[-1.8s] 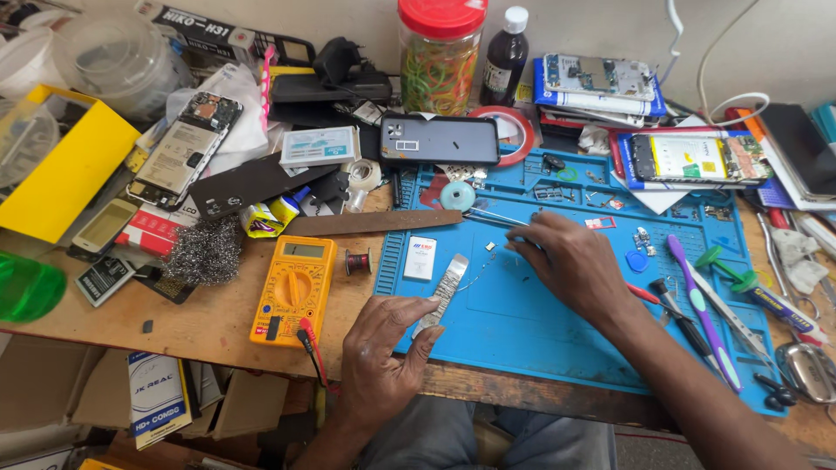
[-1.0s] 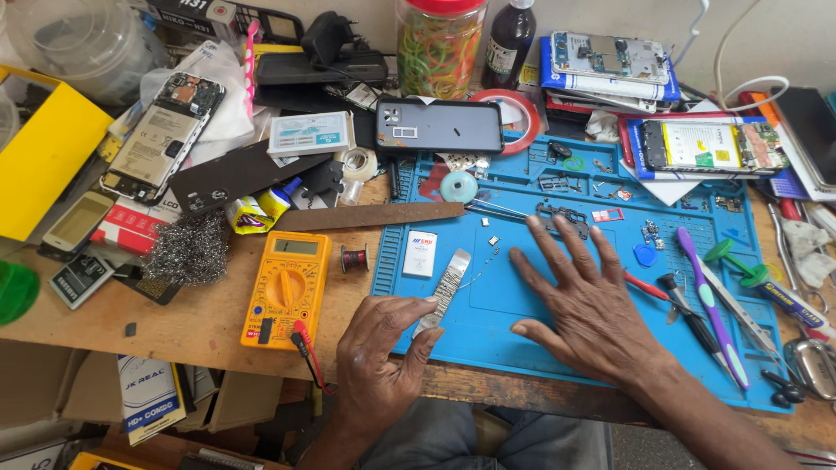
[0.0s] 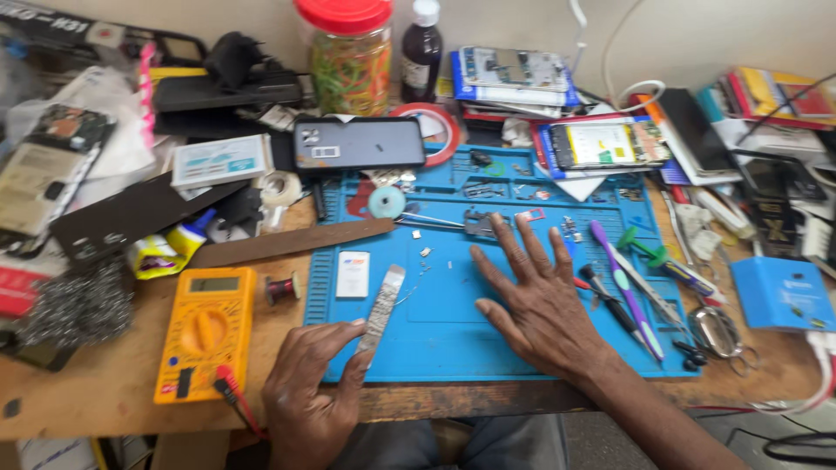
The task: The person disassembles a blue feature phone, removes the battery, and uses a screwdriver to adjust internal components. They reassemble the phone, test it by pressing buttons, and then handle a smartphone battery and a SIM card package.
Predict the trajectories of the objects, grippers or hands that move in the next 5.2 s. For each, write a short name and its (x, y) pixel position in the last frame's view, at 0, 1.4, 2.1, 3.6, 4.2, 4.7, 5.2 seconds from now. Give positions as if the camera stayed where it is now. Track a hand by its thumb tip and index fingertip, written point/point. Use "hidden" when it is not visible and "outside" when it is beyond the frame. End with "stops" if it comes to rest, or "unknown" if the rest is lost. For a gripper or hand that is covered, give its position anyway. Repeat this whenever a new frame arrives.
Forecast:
opened smartphone with yellow-edged battery: (607, 142) (607, 142) (607, 142) (589, 146) (596, 145) (621, 188) (490, 307)
flat blue and white JK REAL box: (594, 170) (594, 170) (594, 170) (575, 168) (583, 168) (607, 159) (477, 330)
left hand: (369, 349)/(358, 324) (370, 345)/(362, 322) (366, 348)/(355, 323) (359, 331)/(349, 304) (355, 336)/(347, 307) (369, 337)/(361, 309) (375, 319)/(368, 289)
right hand: (485, 302)/(481, 249) (492, 258)/(500, 247) (551, 284)/(558, 267) (614, 185)/(591, 111) (617, 184)/(593, 113) (627, 244)/(596, 149) (516, 342)/(489, 259)

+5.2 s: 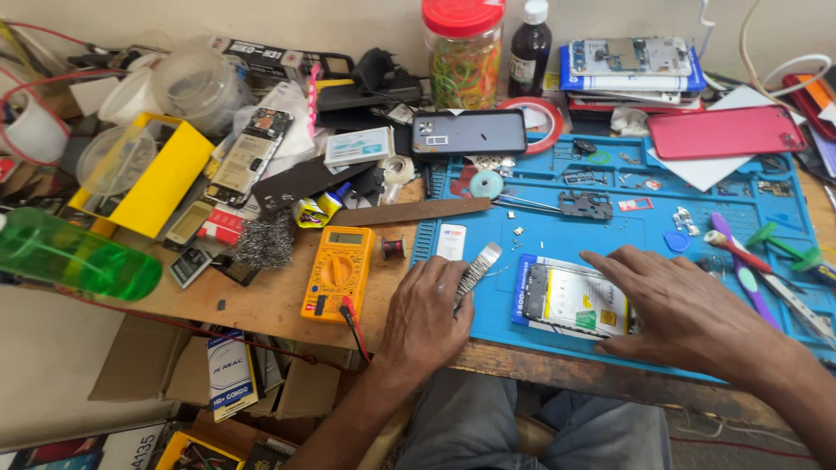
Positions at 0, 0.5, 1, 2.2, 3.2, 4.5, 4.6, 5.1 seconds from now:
metal strip wound with solder wire: (474, 275) (416, 257) stops
flat blue and white JK REAL box: (568, 321) (596, 280) stops
left hand: (467, 295)/(463, 267) (412, 275)/(403, 249) (551, 348)/(572, 277) (557, 349)/(581, 281) (561, 349)/(587, 287) (586, 361)/(627, 299) (589, 362)/(629, 307) (601, 353)/(624, 314)
right hand: (614, 343)/(589, 255) (718, 322)/(732, 283) (661, 361)/(677, 326) (661, 352)/(671, 330) (652, 357)/(659, 334) (643, 358)/(654, 334) (644, 360)/(656, 337) (661, 362)/(672, 343)

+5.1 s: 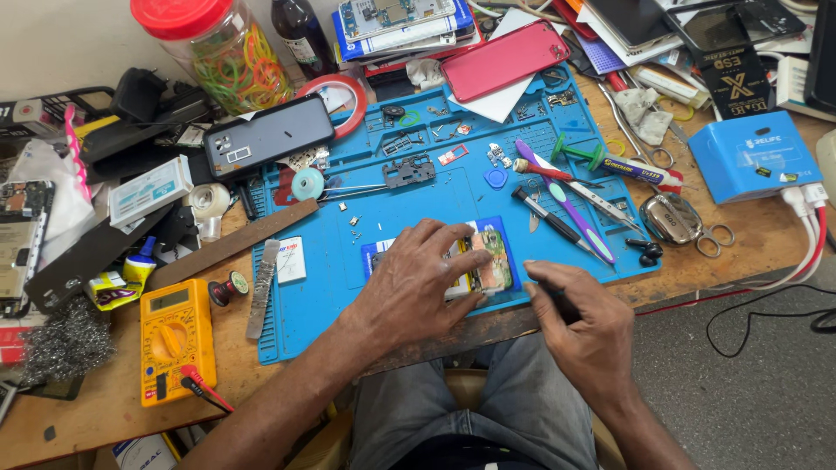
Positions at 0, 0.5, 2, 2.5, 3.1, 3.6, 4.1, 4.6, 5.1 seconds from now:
opened smartphone with yellow-edged battery: (457, 265) (457, 244) (476, 268) (487, 261) (492, 258) (488, 256) (489, 266) stops
left hand: (480, 299)/(487, 256) (476, 242)/(463, 179) (472, 212)/(473, 214) (472, 203)/(472, 207) (475, 205)/(481, 200) (466, 202)/(477, 199) (470, 206)/(479, 207) (465, 202)/(478, 206) (456, 197)/(474, 199)
right hand: (529, 287)/(531, 266) (509, 222)/(502, 203) (491, 235)/(489, 192) (483, 230)/(493, 174) (481, 227)/(489, 168) (509, 198)/(501, 179) (506, 194)/(501, 193) (512, 201)/(505, 193) (509, 202)/(500, 201)

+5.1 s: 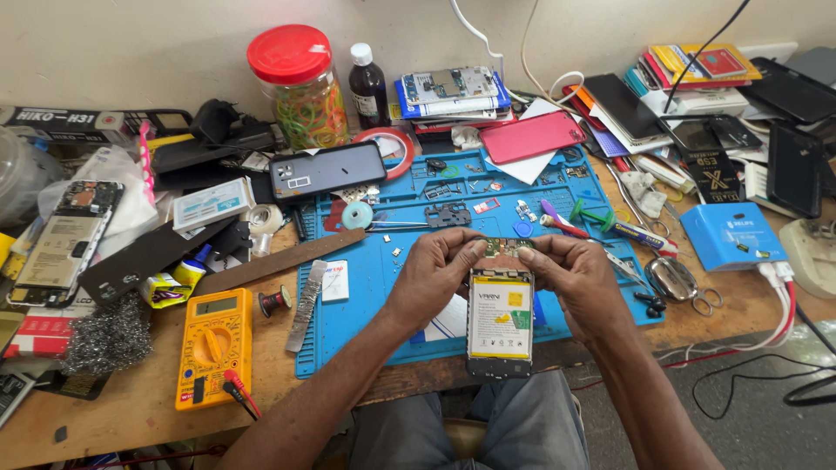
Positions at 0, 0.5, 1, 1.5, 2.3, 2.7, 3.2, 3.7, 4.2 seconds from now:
opened smartphone with yellow-edged battery: (500, 309) (494, 307) (496, 306) (496, 306) (455, 187) (450, 257) (474, 298) (480, 306) (479, 310)
left hand: (482, 243)/(495, 248) (487, 252)/(492, 249) (489, 253)/(493, 251) (488, 252)/(493, 249) (444, 124)/(448, 101) (396, 250)/(375, 230) (442, 301)/(425, 266) (437, 355)/(437, 301) (425, 361)/(438, 315)
right hand: (526, 254)/(516, 253) (533, 263)/(521, 249) (522, 273)/(524, 240) (519, 271)/(520, 239) (493, 330)/(502, 261) (509, 315)/(508, 230) (515, 335)/(507, 260) (521, 343)/(515, 274) (516, 297)/(497, 270)

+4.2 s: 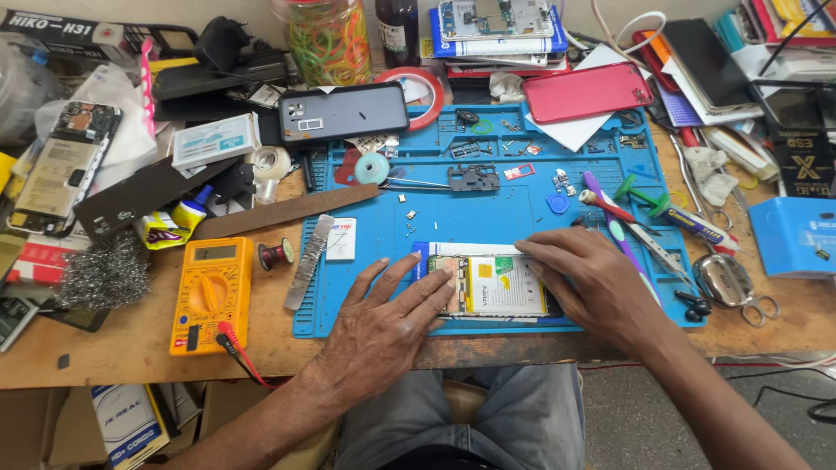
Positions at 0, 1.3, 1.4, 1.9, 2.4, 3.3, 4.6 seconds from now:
black plastic motherboard cover: (473, 178) (473, 178) (473, 178) (473, 178) (473, 178) (477, 153) (454, 273)
left hand: (430, 329)/(450, 284) (424, 319)/(448, 281) (422, 319)/(448, 280) (435, 310)/(444, 279) (437, 305)/(444, 271) (401, 228)/(399, 198) (423, 277)/(432, 240)
right hand: (537, 274)/(520, 244) (549, 289)/(534, 256) (553, 290)/(538, 254) (539, 322)/(538, 254) (583, 266)/(595, 220) (510, 162)/(499, 144) (468, 300)/(467, 206)

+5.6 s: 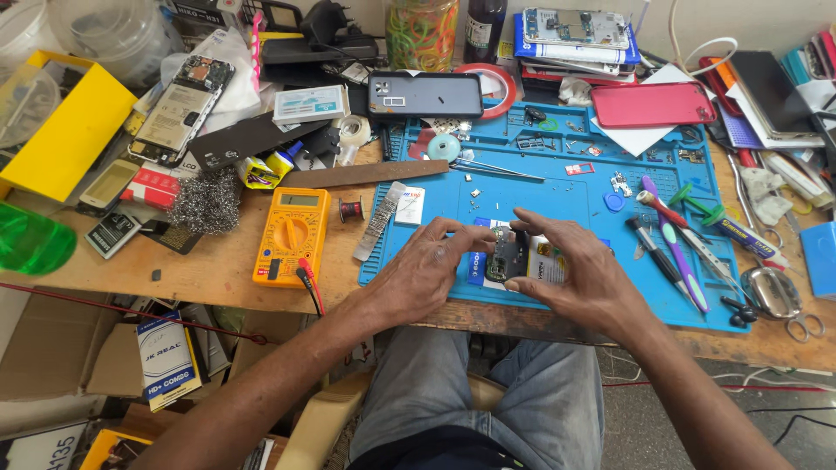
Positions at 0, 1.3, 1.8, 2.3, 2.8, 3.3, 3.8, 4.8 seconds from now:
opened smartphone with yellow-edged battery: (545, 261) (545, 261) (543, 260) (512, 254) (511, 251) (534, 268) (549, 268) (427, 196)
black plastic motherboard cover: (509, 255) (576, 211) stops
tiny phone camera module: hidden hidden hidden hidden hidden hidden (554, 233) (552, 273)
left hand: (450, 264)/(489, 234) (473, 275)/(480, 233) (490, 298)/(498, 254) (515, 320)/(520, 268) (516, 319)/(524, 275) (525, 320)/(526, 267) (522, 292)/(537, 220) (413, 231)/(394, 164)
right hand: (516, 289)/(521, 210) (593, 208)/(596, 179) (560, 287)/(558, 240) (516, 250)/(520, 248) (519, 254)/(530, 251) (526, 239)/(530, 231) (565, 236)/(559, 240) (561, 278)/(564, 275)

